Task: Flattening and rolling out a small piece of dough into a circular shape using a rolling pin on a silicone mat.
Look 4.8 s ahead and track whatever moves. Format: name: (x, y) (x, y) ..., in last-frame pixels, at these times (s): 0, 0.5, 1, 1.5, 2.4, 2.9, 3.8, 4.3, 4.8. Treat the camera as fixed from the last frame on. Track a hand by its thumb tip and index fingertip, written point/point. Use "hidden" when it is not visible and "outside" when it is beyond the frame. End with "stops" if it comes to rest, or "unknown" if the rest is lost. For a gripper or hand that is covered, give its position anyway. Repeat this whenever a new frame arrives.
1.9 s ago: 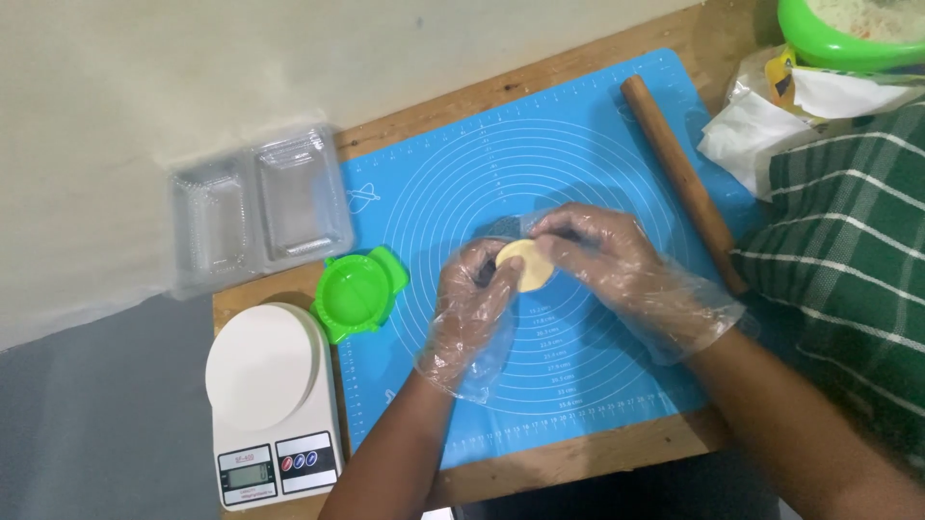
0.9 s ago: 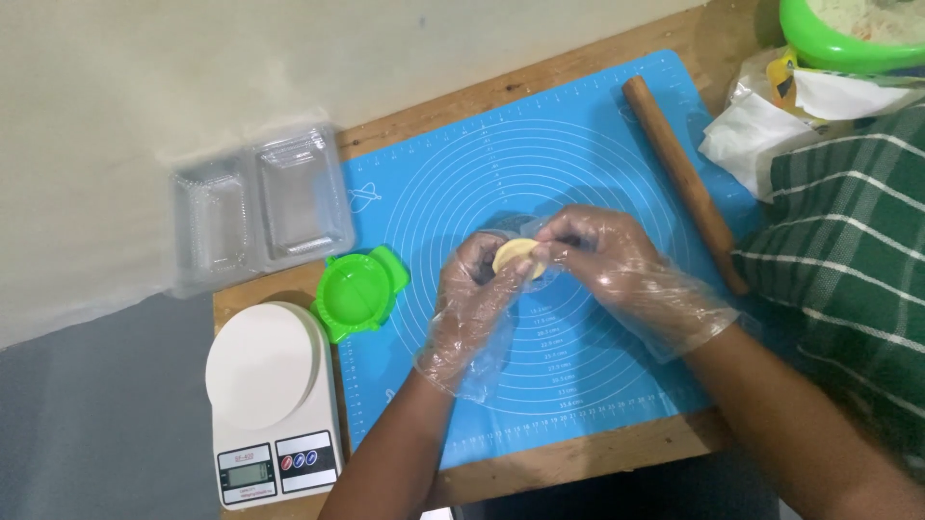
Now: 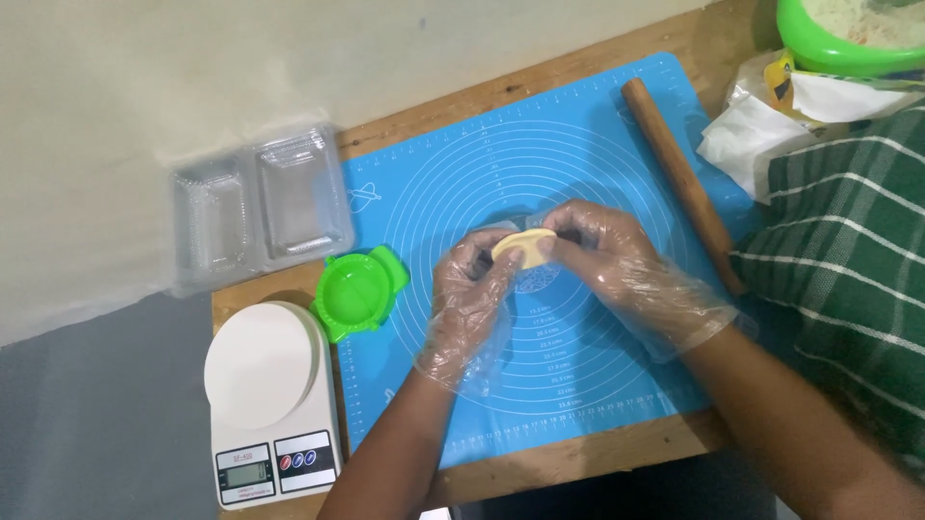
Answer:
left hand: (529, 251)/(521, 231) (548, 263)/(536, 249) (540, 261)/(527, 248) (532, 245)/(530, 243) (536, 254)/(521, 237) (545, 266)/(527, 226) (533, 255)/(527, 241) (521, 240)/(523, 226) (536, 246)/(531, 235)
right hand: (534, 241)/(532, 235) (524, 255)/(522, 245) (541, 234)/(537, 233) (542, 233)/(538, 231) (525, 257)/(524, 225) (535, 246)/(533, 240) (536, 242)/(534, 232) (546, 229)/(532, 237) (527, 257)/(523, 221)

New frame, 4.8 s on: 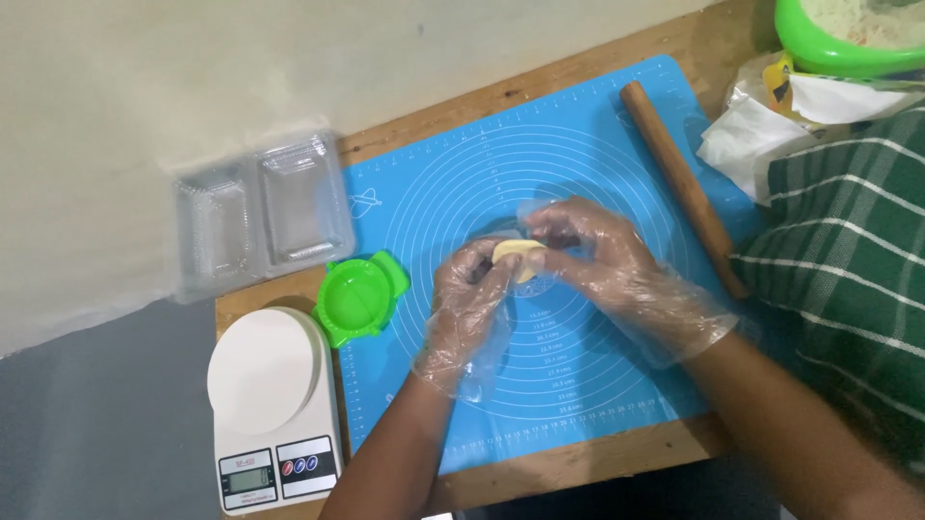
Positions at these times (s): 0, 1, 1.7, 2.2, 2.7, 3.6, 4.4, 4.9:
left hand: (533, 249)/(529, 237) (542, 259)/(531, 243) (552, 259)/(541, 245) (539, 255)/(531, 246) (522, 231)/(529, 224) (525, 251)/(516, 239) stops
right hand: (525, 260)/(521, 224) (539, 245)/(535, 231) (529, 262)/(527, 232) (531, 256)/(527, 246) (533, 248)/(529, 244) (529, 250)/(529, 239) (526, 254)/(523, 233) (541, 230)/(531, 225)

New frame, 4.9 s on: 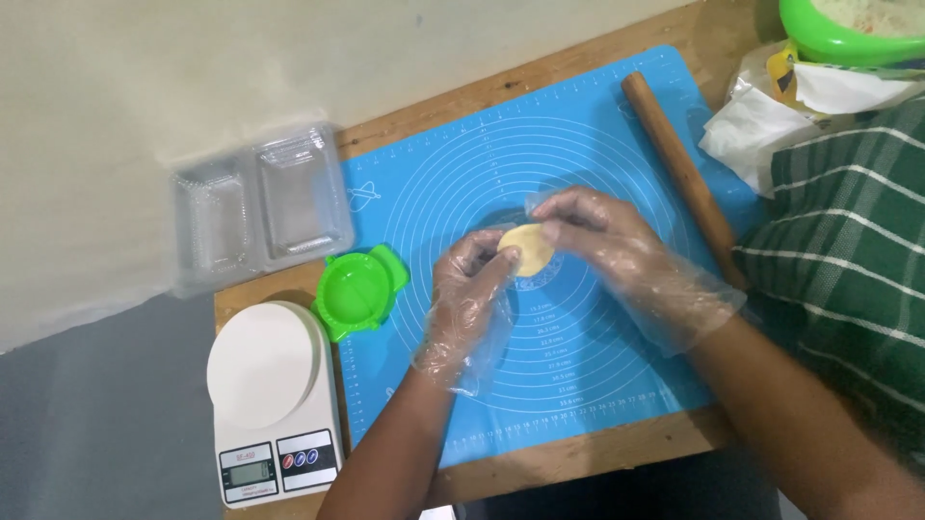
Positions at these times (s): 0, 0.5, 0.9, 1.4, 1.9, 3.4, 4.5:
left hand: (528, 251)/(522, 237) (501, 237)/(506, 228) (507, 240)/(511, 229) (513, 239)/(520, 229) (510, 236)/(515, 226) (524, 242)/(520, 218) (543, 245)/(534, 224)
right hand: (541, 225)/(531, 220) (536, 233)/(535, 223) (549, 219)/(541, 228) (540, 229)/(545, 232) (538, 228)/(542, 232) (521, 252)/(518, 233) (528, 241)/(526, 231)

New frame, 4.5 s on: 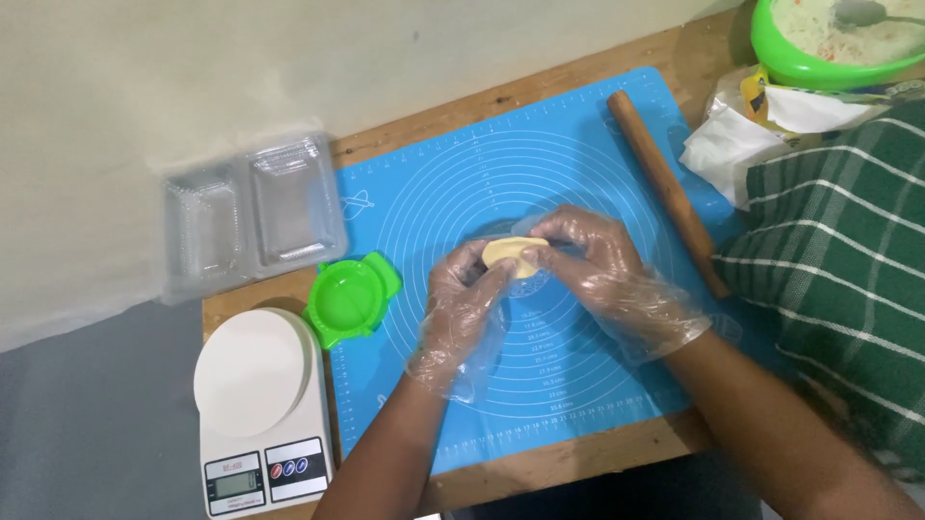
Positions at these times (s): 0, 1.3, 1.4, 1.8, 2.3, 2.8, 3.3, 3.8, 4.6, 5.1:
left hand: (535, 254)/(525, 234) (525, 251)/(530, 244) (541, 252)/(528, 226) (536, 251)/(527, 243) (533, 259)/(518, 242) (524, 246)/(524, 241) (526, 261)/(521, 254) (524, 254)/(519, 242) (524, 265)/(503, 229) (506, 258)/(484, 225)

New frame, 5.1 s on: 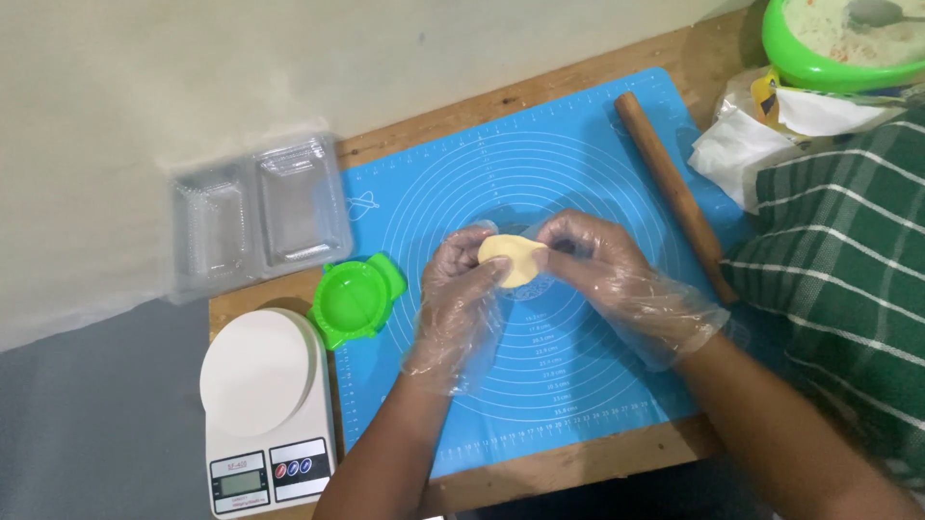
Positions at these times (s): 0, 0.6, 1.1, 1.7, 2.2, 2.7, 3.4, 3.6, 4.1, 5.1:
left hand: (512, 261)/(490, 227) (531, 265)/(524, 247) (512, 245)/(522, 242) (517, 250)/(516, 240) (470, 235)/(522, 238) (528, 244)/(523, 237) (541, 255)/(523, 236) (541, 258)/(523, 239) (541, 263)/(524, 244) (528, 261)/(519, 249)
right hand: (528, 256)/(528, 246) (531, 255)/(525, 251) (531, 256)/(525, 247) (526, 271)/(522, 237) (534, 252)/(528, 253) (532, 253)/(529, 242) (528, 260)/(532, 249) (524, 255)/(523, 239) (527, 254)/(522, 250) (516, 280)/(514, 244)

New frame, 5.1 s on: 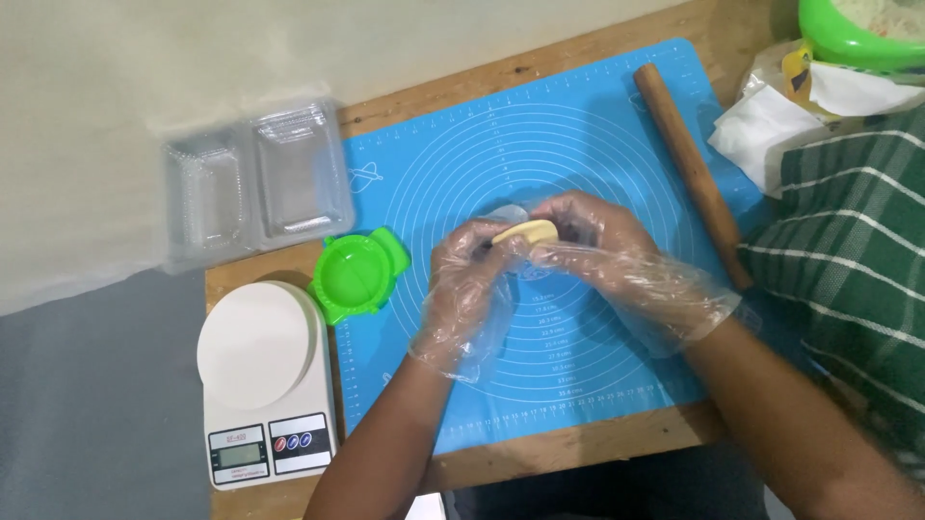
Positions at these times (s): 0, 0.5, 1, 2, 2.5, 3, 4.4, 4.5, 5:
small pale yellow dough piece: (526, 234) (522, 233) (532, 241) (538, 247) (528, 240) (523, 232) (548, 241) stops
wooden rolling pin: (692, 176) (692, 176) (692, 176) (692, 176) (692, 176) (692, 176) (707, 173) (679, 164) (587, 233)
left hand: (541, 240)/(531, 228) (527, 229)/(518, 215) (545, 237)/(531, 216) (534, 238)/(529, 234) (547, 240)/(536, 209) (544, 232)/(536, 218) (557, 256)/(540, 206) (529, 231)/(512, 178) (526, 247)/(502, 191)
right hand: (528, 260)/(526, 222) (538, 243)/(534, 234) (535, 243)/(531, 233) (552, 225)/(545, 221) (533, 245)/(532, 230) (533, 239)/(535, 223) (710, 170)/(703, 159) (659, 185)/(668, 166) (565, 235)/(561, 220)

